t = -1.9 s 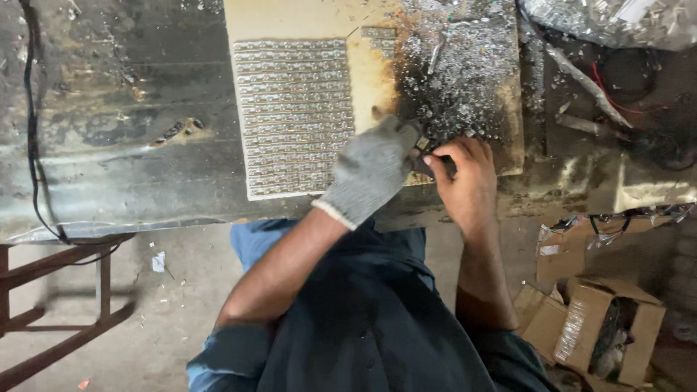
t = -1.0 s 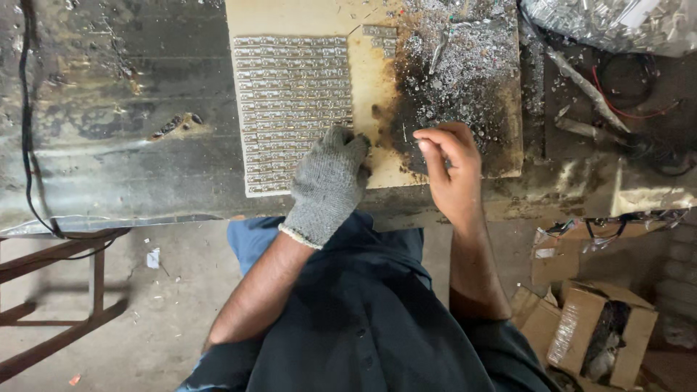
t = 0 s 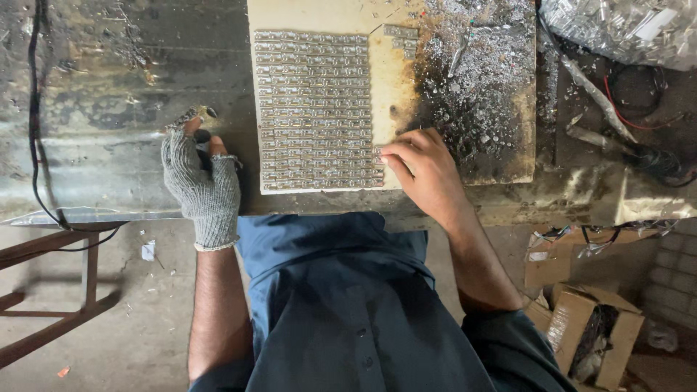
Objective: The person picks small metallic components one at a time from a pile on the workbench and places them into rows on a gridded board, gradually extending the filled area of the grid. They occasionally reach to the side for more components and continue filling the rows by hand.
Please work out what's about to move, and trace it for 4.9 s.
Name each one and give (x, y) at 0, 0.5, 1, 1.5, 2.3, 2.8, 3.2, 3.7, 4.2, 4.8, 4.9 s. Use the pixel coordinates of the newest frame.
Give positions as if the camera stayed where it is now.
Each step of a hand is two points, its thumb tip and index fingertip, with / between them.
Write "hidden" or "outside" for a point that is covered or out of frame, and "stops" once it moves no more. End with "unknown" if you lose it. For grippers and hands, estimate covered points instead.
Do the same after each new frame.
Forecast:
handful of small metal components: hidden hidden hidden hidden outside (398, 114) (413, 130) stops
small metal component: hidden hidden hidden hidden hidden hidden hidden (453, 128) (377, 135) stops
small metal component: hidden hidden hidden hidden hidden hidden hidden hidden (310, 121) (347, 122) (352, 122)
left hand: (212, 139)/(197, 120) (216, 141)/(198, 122) (213, 137)/(195, 117) (211, 132)/(192, 115) (212, 128)/(191, 109) (210, 132)/(192, 112) (354, 138)/(356, 123) (406, 116)/(414, 97) (315, 126)/(302, 121) (382, 128)/(382, 111) (381, 130)/(383, 111)
right hand: (385, 159)/(385, 152) (495, 86)/(496, 82) outside outside outside (392, 123)/(400, 105) (426, 128)/(428, 118) (445, 125)/(447, 119) (382, 133)/(384, 131) (402, 101)/(409, 96) (405, 100)/(411, 93)

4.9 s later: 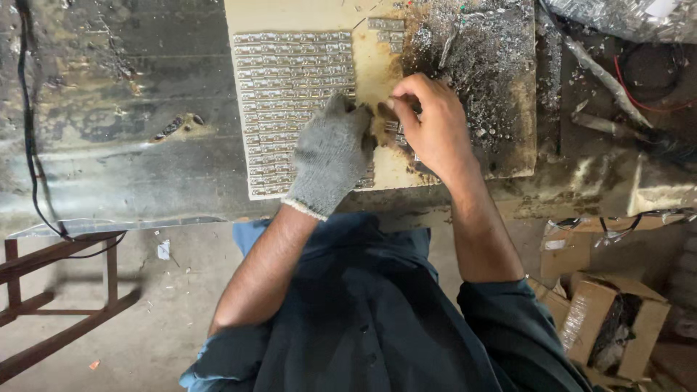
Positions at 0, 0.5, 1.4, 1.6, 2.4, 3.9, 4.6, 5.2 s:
small metal component: (337, 129) (364, 128) hidden hidden hidden hidden hidden hidden
small metal component: (390, 102) (365, 119) hidden hidden hidden hidden hidden hidden
small metal component: hidden hidden hidden hidden (306, 120) (365, 97) hidden hidden
small metal component: hidden hidden (459, 107) (429, 101) (373, 110) (367, 81) (366, 93) hidden
left hand: (368, 135)/(369, 116) (299, 140)/(300, 113) (404, 116)/(414, 101) (385, 108)/(385, 81) (311, 123)/(304, 115) (268, 142)/(261, 122) (208, 139)/(193, 126) (374, 145)/(382, 137)
right hand: (392, 103)/(398, 95) (371, 123)/(373, 117) (458, 111)/(465, 90) (434, 102)/(430, 90) (376, 116)/(376, 112) (373, 84)/(375, 80) (372, 98)/(372, 94) (417, 145)/(420, 133)

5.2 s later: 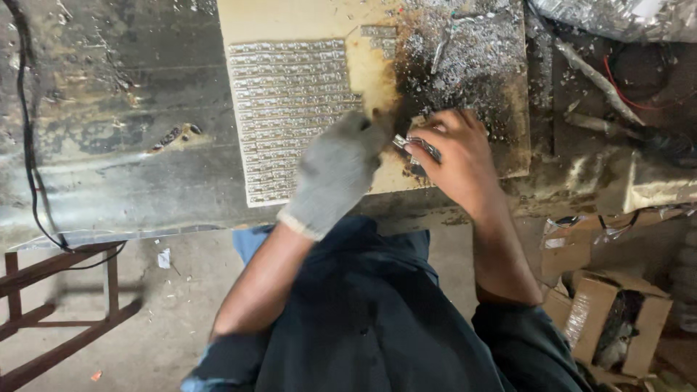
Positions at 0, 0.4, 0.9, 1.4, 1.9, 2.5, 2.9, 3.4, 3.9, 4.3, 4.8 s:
small metal component: hidden (413, 131) (403, 118) (368, 68) (360, 81) (355, 77) hidden hidden hidden hidden hidden
small metal component: hidden hidden hidden hidden hidden hidden (432, 113) (408, 50) (356, 51) (355, 58) (352, 56)
left hand: (369, 151)/(376, 142) (379, 132)/(380, 110) (345, 90)/(347, 76) (316, 99)/(318, 65) (294, 110)/(290, 82) (406, 145)/(406, 131) (337, 100)/(342, 67) (361, 61)/(357, 34) (301, 82)/(289, 40) (292, 89)/(283, 56) (392, 133)/(388, 123)
right hand: (411, 149)/(414, 138) (416, 139)/(421, 129) (401, 124)/(411, 116) (373, 72)/(374, 65) (365, 89)/(365, 81) (426, 139)/(431, 128) (436, 116)/(440, 107) (413, 57)/(408, 48) (361, 56)/(359, 53) (360, 66)/(360, 59) (434, 110)/(438, 100)

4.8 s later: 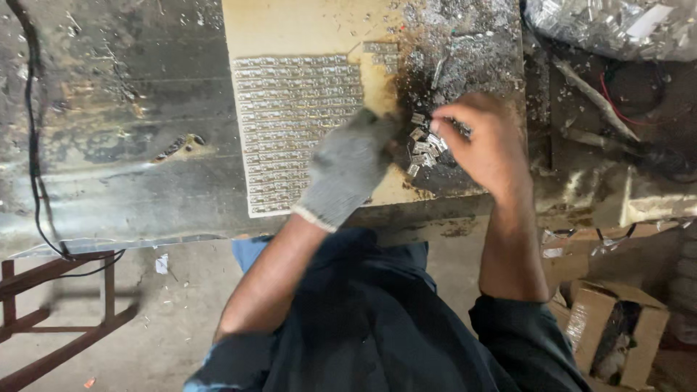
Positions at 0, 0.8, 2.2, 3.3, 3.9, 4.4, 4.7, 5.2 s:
small metal component: hidden (412, 168) (380, 159) hidden hidden hidden hidden hidden
small metal component: hidden hidden hidden hidden hidden (421, 166) (411, 168) (388, 183)
left hand: (392, 146)/(388, 136) (359, 173)/(361, 156) (358, 195)/(353, 174) (382, 171)/(370, 159) (349, 186)/(351, 174) (371, 198)/(370, 175) (343, 196)/(347, 174) (337, 194)/(338, 175)
right hand: (434, 123)/(438, 114) (414, 180)/(417, 166) (387, 168)/(388, 161) (427, 169)/(431, 163) (414, 151)/(413, 138) (410, 169)/(416, 158) (406, 170)/(401, 155) (392, 180)/(391, 176)

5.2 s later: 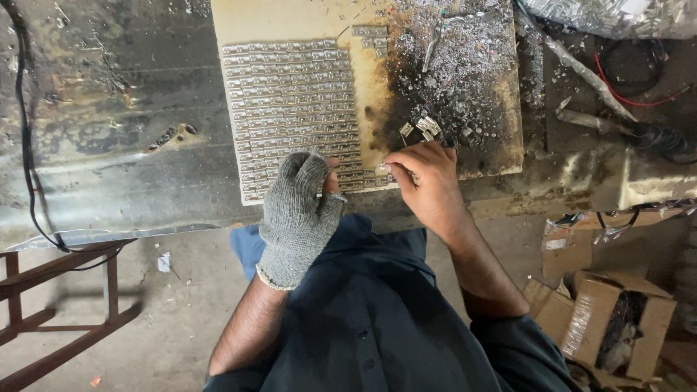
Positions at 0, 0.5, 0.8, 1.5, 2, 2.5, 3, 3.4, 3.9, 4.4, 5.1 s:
small metal component: (406, 130) (407, 128) (422, 124) (374, 158) (366, 165) hidden hidden hidden hidden hidden hidden
small metal component: hidden hidden hidden hidden (420, 149) (419, 152) (400, 164) (391, 169) hidden hidden hidden
small metal component: hidden hidden hidden hidden hidden hidden (423, 115) (423, 115) (423, 112) (413, 132) (396, 158)
left hand: (333, 180)/(333, 160) (335, 177)/(339, 159) (330, 174)/(332, 160) (329, 178)/(329, 161) (325, 173)/(325, 157) (416, 135)/(418, 118) (384, 126)/(383, 112) (333, 149)/(327, 140) (378, 164)/(380, 147) (351, 159)/(353, 134) (334, 160)/(333, 142)
right hand: (390, 168)/(389, 164) (403, 135)/(410, 122) (418, 129)/(430, 125) (379, 161)/(379, 154) (428, 129)/(423, 118) (417, 156)/(425, 147) (406, 165)/(408, 160) (405, 161)/(402, 155) (420, 123)/(428, 111) (405, 139)/(416, 129) (399, 157)/(400, 152)

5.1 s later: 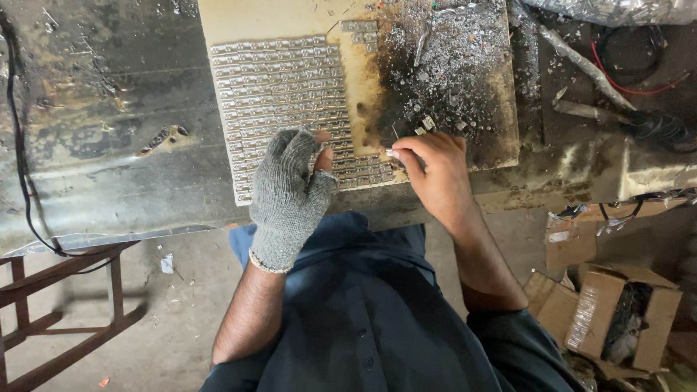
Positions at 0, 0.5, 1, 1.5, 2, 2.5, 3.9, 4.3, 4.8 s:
small metal component: hidden (421, 143) (392, 135) (360, 125) (364, 138) (368, 150) stops
small metal component: (428, 123) (428, 123) (427, 124) (418, 137) (382, 142) hidden (386, 149) stops
left hand: (328, 157)/(325, 138) (345, 146)/(345, 131) (410, 145)/(416, 126) (370, 117)/(370, 99) (362, 154)/(361, 136) (315, 147)/(318, 128) (264, 160)/(262, 145) stops
right hand: (394, 151)/(395, 147) (446, 127)/(446, 117) (433, 130)/(435, 124) (422, 130)/(428, 121) (386, 144)/(389, 139) (397, 134)/(396, 123) (389, 149)/(387, 145) (391, 184)/(397, 174) (389, 185)/(393, 176)

